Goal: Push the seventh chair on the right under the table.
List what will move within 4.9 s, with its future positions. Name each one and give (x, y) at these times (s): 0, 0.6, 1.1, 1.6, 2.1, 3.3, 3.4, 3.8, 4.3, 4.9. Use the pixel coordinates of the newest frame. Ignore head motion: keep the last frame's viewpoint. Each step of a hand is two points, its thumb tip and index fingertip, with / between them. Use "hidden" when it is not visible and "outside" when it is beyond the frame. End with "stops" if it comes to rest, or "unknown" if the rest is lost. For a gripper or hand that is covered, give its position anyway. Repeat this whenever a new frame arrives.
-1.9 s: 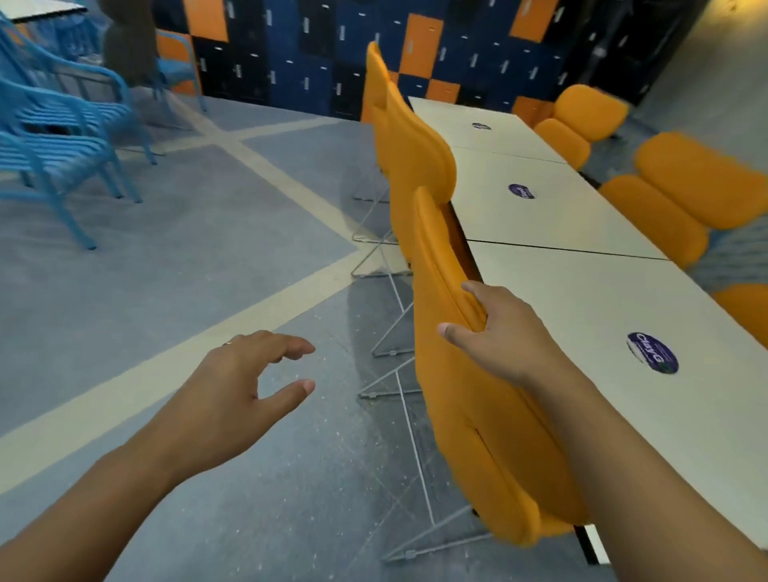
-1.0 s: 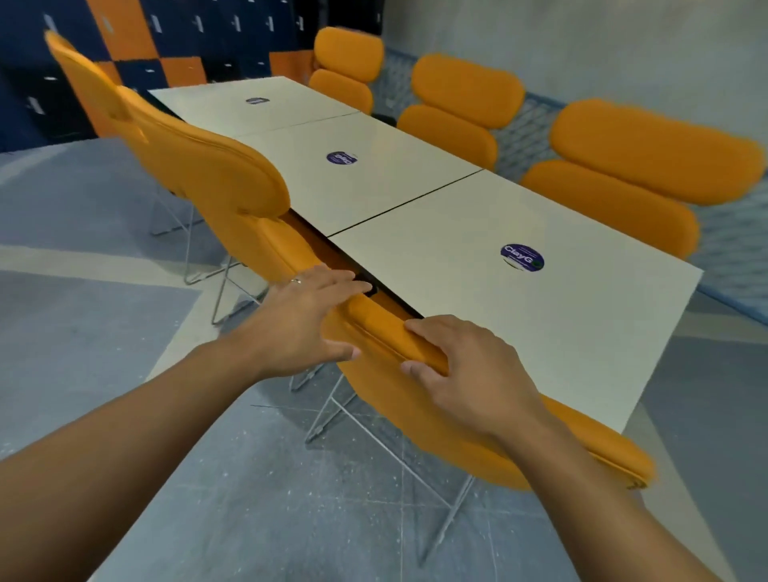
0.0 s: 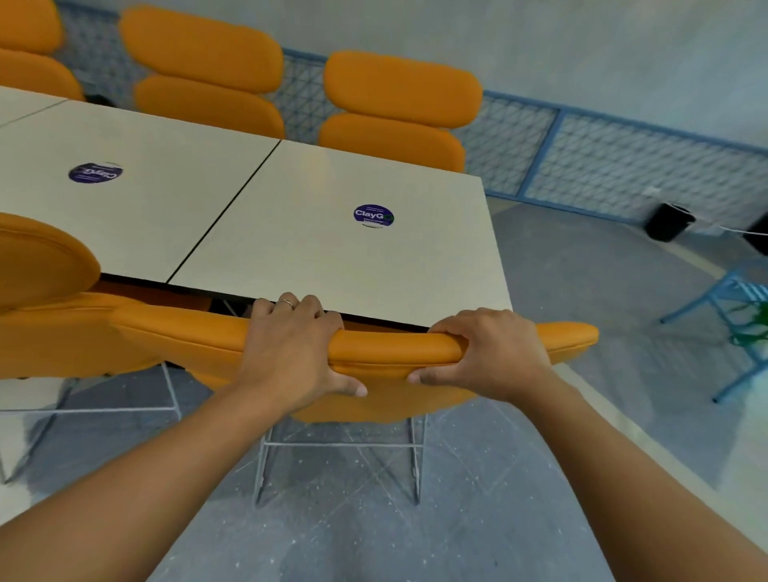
orange padded chair with metal legs: (372, 384) (377, 382) (373, 385) (347, 385) (347, 386) (345, 389) (345, 391) (349, 390) (367, 392) (366, 395)
left hand: (376, 384)/(342, 323) (384, 386)/(349, 306) (378, 383)/(334, 333) (323, 378)/(295, 330) (318, 377)/(281, 336) (298, 390)/(266, 344) (295, 393)/(263, 345) (294, 389)/(261, 344) (334, 392)/(289, 355) (332, 401)/(289, 357)
right hand: (408, 372)/(426, 335) (456, 383)/(466, 320) (456, 381)/(489, 349) (407, 390)/(465, 369) (403, 386)/(460, 364) (382, 401)/(436, 370) (378, 405)/(439, 379) (381, 404)/(442, 378) (418, 399)/(472, 373) (420, 406)/(466, 377)

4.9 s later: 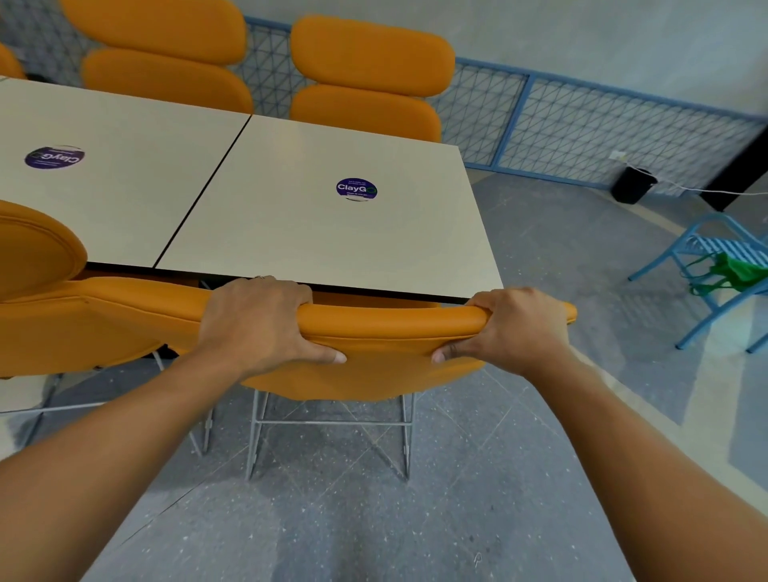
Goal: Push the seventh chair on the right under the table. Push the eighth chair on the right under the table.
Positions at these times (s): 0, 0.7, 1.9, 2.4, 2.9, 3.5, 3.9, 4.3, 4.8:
orange padded chair with metal legs: (36, 300) (36, 300) (36, 300) (36, 300) (36, 300) outside outside outside outside
left hand: (351, 356)/(303, 321) (341, 362)/(299, 312) outside outside outside outside outside outside outside
right hand: (433, 354)/(470, 327) (424, 359)/(454, 320) (73, 442)/(79, 422) outside outside outside outside outside outside

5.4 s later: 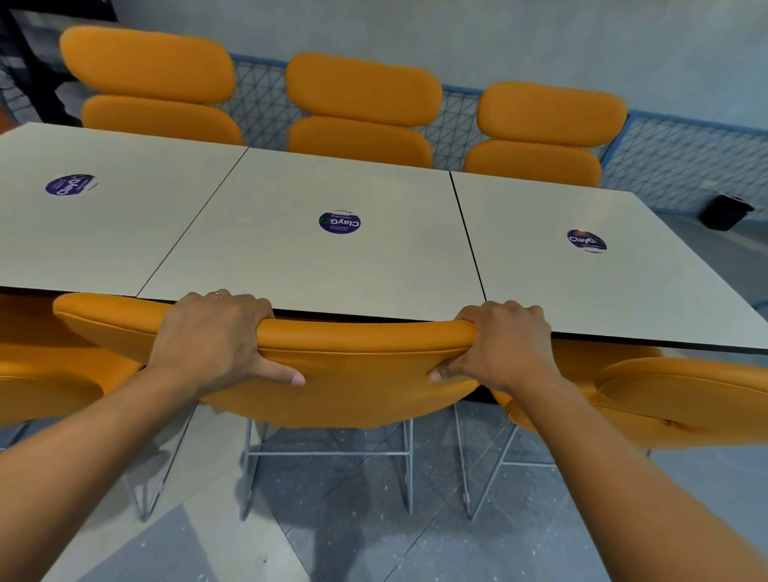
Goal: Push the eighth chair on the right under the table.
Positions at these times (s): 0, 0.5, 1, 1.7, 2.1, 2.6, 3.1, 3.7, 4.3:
orange padded chair with metal legs: (342, 374) (330, 384) (330, 394) (299, 389) (299, 395) (303, 388) (306, 379) (299, 376) (300, 381)
left hand: (310, 376)/(272, 325) (292, 389)/(245, 341) (319, 409)/(260, 367) (237, 394)/(202, 340) (244, 402)/(194, 359) (251, 395)/(204, 348) (261, 384)/(210, 342) (244, 378)/(196, 338) (255, 380)/(208, 341)
right hand: (425, 373)/(455, 331) (409, 390)/(441, 339) (436, 395)/(454, 342) (368, 398)/(408, 346) (375, 404)/(409, 346) (382, 389)/(415, 336) (384, 380)/(416, 332) (372, 380)/(407, 330) (377, 383)/(410, 333)

